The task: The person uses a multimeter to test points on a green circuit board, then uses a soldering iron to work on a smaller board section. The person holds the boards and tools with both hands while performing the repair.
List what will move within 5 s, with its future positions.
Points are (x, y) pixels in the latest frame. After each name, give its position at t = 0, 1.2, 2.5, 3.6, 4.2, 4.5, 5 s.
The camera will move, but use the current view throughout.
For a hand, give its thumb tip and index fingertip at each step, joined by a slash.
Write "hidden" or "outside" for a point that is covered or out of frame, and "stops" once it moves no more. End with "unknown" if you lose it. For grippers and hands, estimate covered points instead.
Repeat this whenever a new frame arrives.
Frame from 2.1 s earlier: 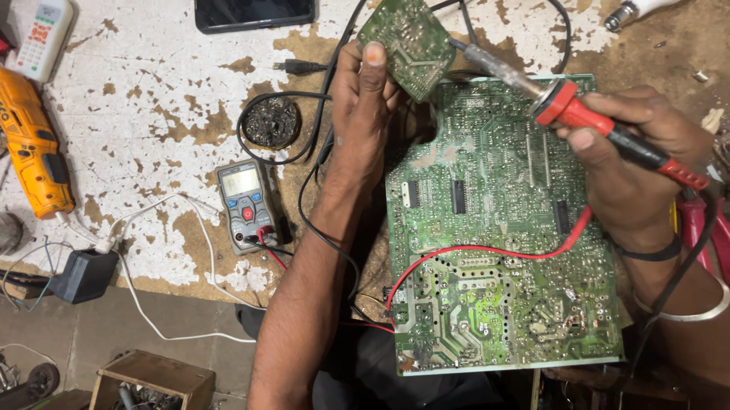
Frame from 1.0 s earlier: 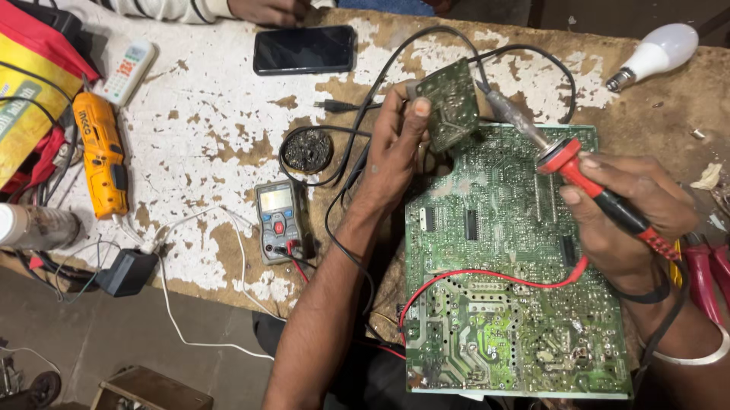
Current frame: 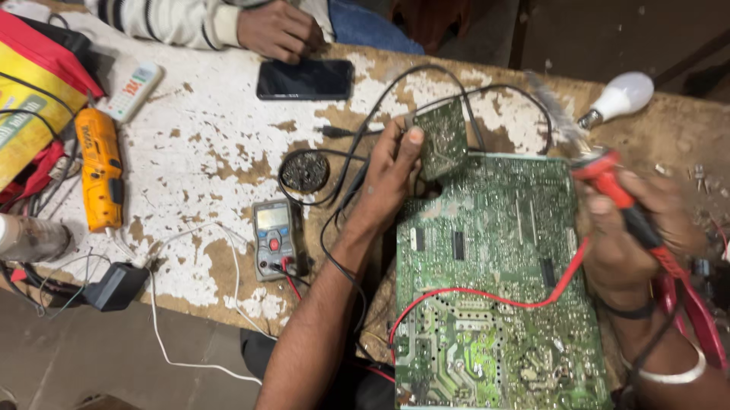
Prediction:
small green circuit board: (440, 139) (418, 145) (420, 145) (419, 150) stops
red and black soldering iron: (603, 179) hidden (532, 191) (525, 199) stops
left hand: (419, 131)/(430, 124) (389, 123)/(404, 116) (400, 120)/(413, 116) (398, 124)/(409, 120) stops

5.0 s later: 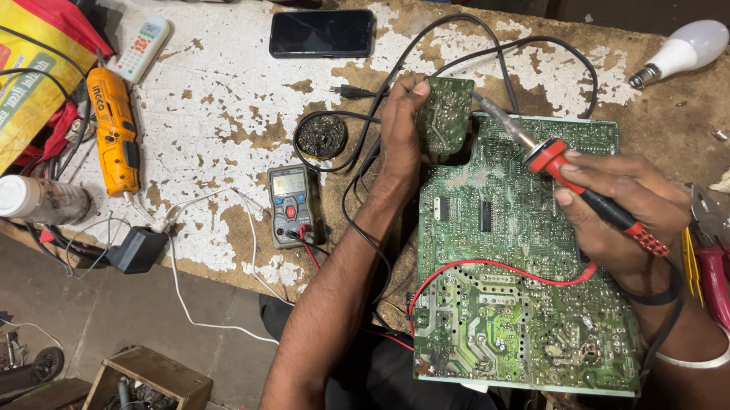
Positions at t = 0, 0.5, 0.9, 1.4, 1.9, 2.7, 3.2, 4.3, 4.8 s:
red and black soldering iron: (557, 165) (559, 165) (570, 161) (565, 162) (566, 158) (566, 159) (549, 148) (557, 149) (558, 151)
left hand: (420, 90)/(429, 87) (423, 91)/(430, 84) (425, 87)/(436, 78) (418, 85)/(427, 76) (420, 79)/(429, 77) (419, 77)/(430, 76) (417, 80)/(426, 78) (416, 74)/(432, 81) (418, 73)/(434, 80)
right hand: (557, 189)/(568, 170) (560, 186)/(574, 163) (574, 182)/(586, 161) (572, 183)/(582, 158) (570, 178)/(586, 161) (573, 174)/(587, 153) (554, 166)/(570, 138) (563, 171)/(579, 140) (562, 171)/(579, 142)

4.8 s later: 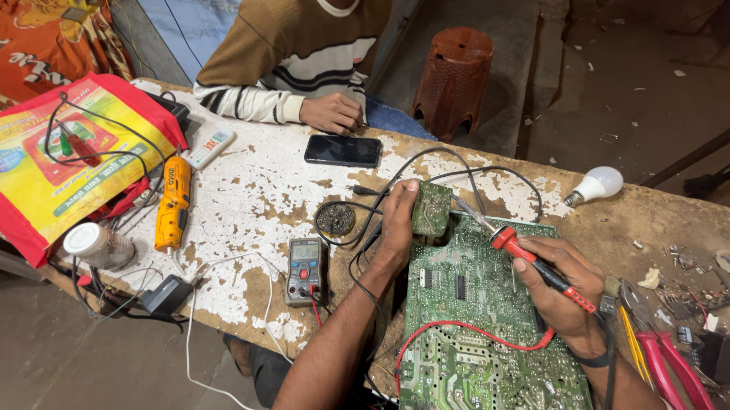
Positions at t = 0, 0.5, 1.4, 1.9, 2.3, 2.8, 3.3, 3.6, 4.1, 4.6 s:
red and black soldering iron: (511, 245) (508, 256) (549, 247) (507, 250) (501, 255) stops
left hand: (411, 183)/(423, 190) (406, 188)/(419, 191) (390, 179)/(421, 176) (395, 180)/(426, 182) (398, 179)/(427, 182) (401, 180)/(427, 182) stops
right hand: (515, 261)/(525, 240) (516, 268)/(523, 253) (566, 249)/(555, 240) (510, 268)/(517, 253) (504, 272)/(509, 259) stops

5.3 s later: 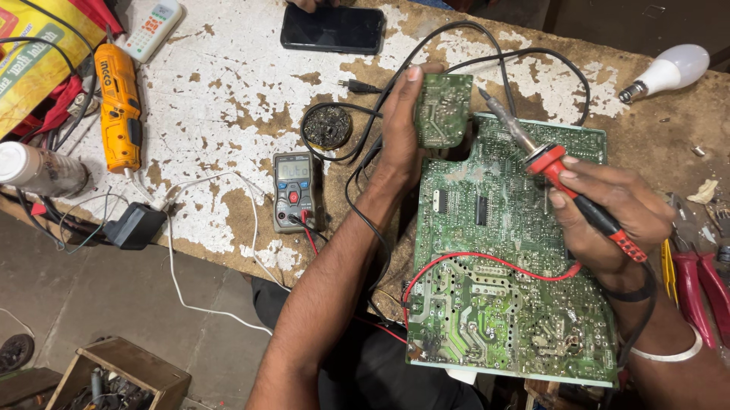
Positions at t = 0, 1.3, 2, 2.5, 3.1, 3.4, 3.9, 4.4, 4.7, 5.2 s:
left hand: (414, 76)/(441, 74) (425, 97)/(447, 85) stops

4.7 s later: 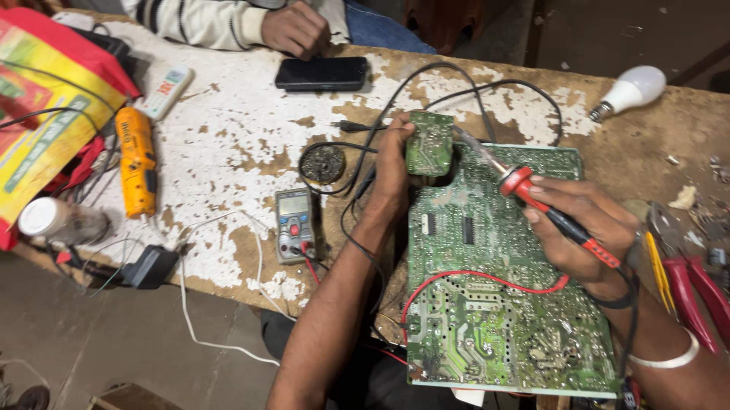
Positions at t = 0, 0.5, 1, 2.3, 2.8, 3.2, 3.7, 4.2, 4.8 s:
small green circuit board: (430, 143) (433, 143) (424, 128) (420, 121) (419, 141) (416, 139) (417, 138) (411, 139) (423, 129)
red and black soldering iron: (524, 189) (529, 187) (566, 160) (560, 163) (557, 167) (559, 166) (565, 167) (558, 168) (556, 170)
left hand: (408, 126)/(425, 113) (407, 129)/(421, 119) (407, 122)/(409, 105) (402, 130)/(397, 93) (398, 138)/(405, 119) (391, 129)/(401, 116) (390, 131)/(398, 119) (386, 134)/(394, 117) (412, 125)/(403, 104)
right hand: (528, 205)/(538, 190) (534, 206)/(543, 188) (572, 177)/(576, 156) (570, 177)/(576, 161) (567, 179)/(571, 164) (568, 178)/(571, 164) (573, 181)/(579, 162) (572, 184)/(576, 166) (567, 188)/(571, 168)

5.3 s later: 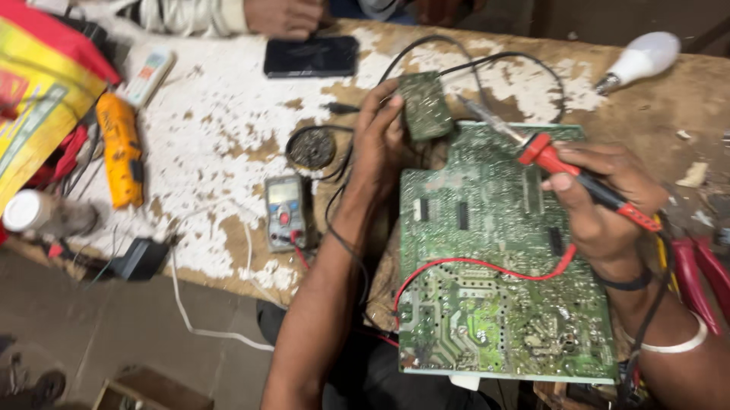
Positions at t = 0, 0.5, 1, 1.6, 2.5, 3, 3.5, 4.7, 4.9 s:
small green circuit board: (424, 106) (434, 110) (434, 106) (436, 102) (422, 97) (417, 101) (412, 117) stops
red and black soldering iron: (547, 159) (515, 172) (513, 172) (522, 171) (531, 156) (540, 136) (543, 148) (545, 146) (535, 159)
left hand: (400, 98)/(401, 79) (408, 103)/(411, 83) (409, 100)/(411, 78) (415, 106)/(411, 82) (404, 103)/(393, 85) (409, 107)/(392, 83) (396, 117)/(390, 96) (387, 93)/(405, 97) (386, 92)/(405, 92)
right hand: (559, 173)/(562, 159) (519, 189)/(529, 172) (516, 191)/(528, 173) (527, 187)/(539, 167) (543, 171)/(549, 154) (554, 147)/(554, 127) (553, 158)/(555, 139) (557, 159)/(560, 142) (548, 170)/(553, 160)

